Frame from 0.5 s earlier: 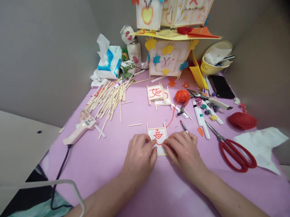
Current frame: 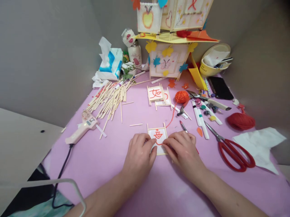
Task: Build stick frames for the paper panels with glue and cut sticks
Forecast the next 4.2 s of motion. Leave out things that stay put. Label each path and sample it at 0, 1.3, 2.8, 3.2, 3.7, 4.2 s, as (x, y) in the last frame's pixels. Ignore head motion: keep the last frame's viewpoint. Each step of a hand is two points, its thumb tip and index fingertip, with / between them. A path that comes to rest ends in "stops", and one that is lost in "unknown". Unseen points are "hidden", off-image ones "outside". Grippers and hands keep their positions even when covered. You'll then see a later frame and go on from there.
right hand: (165, 144)/(164, 145) (166, 142)/(164, 143) (176, 139)/(173, 134) (176, 139)/(174, 134) (176, 139)/(175, 135) (177, 139)/(176, 138)

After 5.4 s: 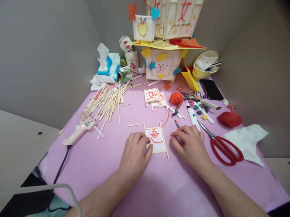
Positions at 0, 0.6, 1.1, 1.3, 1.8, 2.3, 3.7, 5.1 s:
right hand: (174, 137)/(173, 138) (177, 136)/(177, 138) (164, 142)/(162, 141) (163, 141)/(161, 141) (162, 140)/(160, 141) (158, 144)/(157, 142) (158, 142)/(159, 144) (157, 143)/(155, 144)

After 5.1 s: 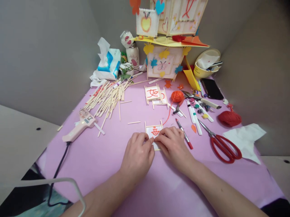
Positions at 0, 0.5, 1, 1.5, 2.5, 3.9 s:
left hand: (151, 145)/(155, 141) (150, 145)/(154, 141) (152, 147)/(155, 139) (156, 152)/(154, 140) (158, 154)/(154, 139) (158, 154)/(154, 140)
right hand: (157, 140)/(155, 141) (158, 141)/(154, 141) (159, 143)/(155, 143) (165, 140)/(163, 139) (164, 137)/(161, 134) (159, 139)/(161, 140)

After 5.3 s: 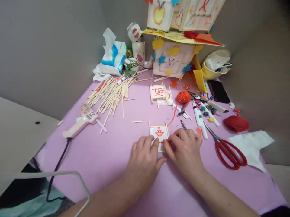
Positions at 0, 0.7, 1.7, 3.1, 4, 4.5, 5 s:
pale pink hot glue gun: (84, 120) (84, 120) (84, 120) (83, 121) (121, 150) (136, 153) (149, 152)
short piece of red yarn: (161, 142) (161, 142) (161, 142) (164, 147) (164, 146) (172, 131) (167, 136)
left hand: (163, 157)/(160, 141) (163, 157)/(160, 141) (162, 156)/(159, 137) (85, 132)/(75, 124) (135, 168)/(134, 156) (150, 169)/(147, 163) (163, 165)/(157, 169)
right hand: (166, 140)/(169, 144) (166, 140)/(166, 139) (169, 137)/(167, 138) (176, 138)/(173, 137) (166, 146)/(165, 147) (178, 133)/(175, 136) (172, 134)/(170, 137)

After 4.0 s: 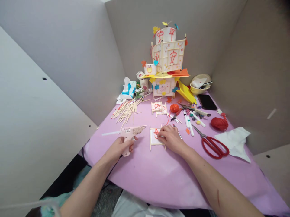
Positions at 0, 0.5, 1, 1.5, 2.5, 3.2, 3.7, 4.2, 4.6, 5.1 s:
pale pink hot glue gun: (130, 134) (139, 138) (146, 139) stops
short piece of red yarn: (158, 137) (162, 127) (160, 132) stops
left hand: (136, 141)/(137, 139) (146, 145)/(146, 146) (154, 145)/(151, 150) (155, 144)/(151, 150) (154, 145)/(152, 150) (154, 145)/(152, 150) (154, 145)/(152, 150) (153, 146)/(151, 150) (153, 146)/(151, 151) (153, 146)/(150, 153)
right hand: (159, 138)/(159, 139) (166, 128)/(164, 130) (163, 130)/(162, 132) stops

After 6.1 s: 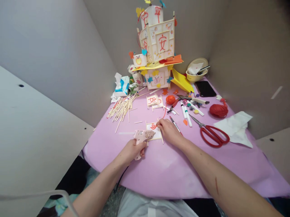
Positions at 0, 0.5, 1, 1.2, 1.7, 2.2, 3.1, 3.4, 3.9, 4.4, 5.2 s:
pale pink hot glue gun: (141, 137) (141, 137) (140, 138) (139, 137) (139, 137) (139, 137) (118, 130) (113, 128) (109, 131) stops
short piece of red yarn: (156, 127) (156, 126) (156, 126) (156, 127) (156, 127) (156, 127) (156, 127) (155, 127) (153, 130) (151, 132) (152, 131)
right hand: (159, 126)/(158, 127) (158, 126)/(158, 127) (158, 126)/(158, 127) (158, 126)/(158, 127) (158, 126)/(158, 127) (158, 126)/(158, 127) (159, 126)/(158, 128) (159, 126)/(158, 128) (156, 128)/(156, 130) (153, 132)/(153, 133) (154, 132)/(154, 131)

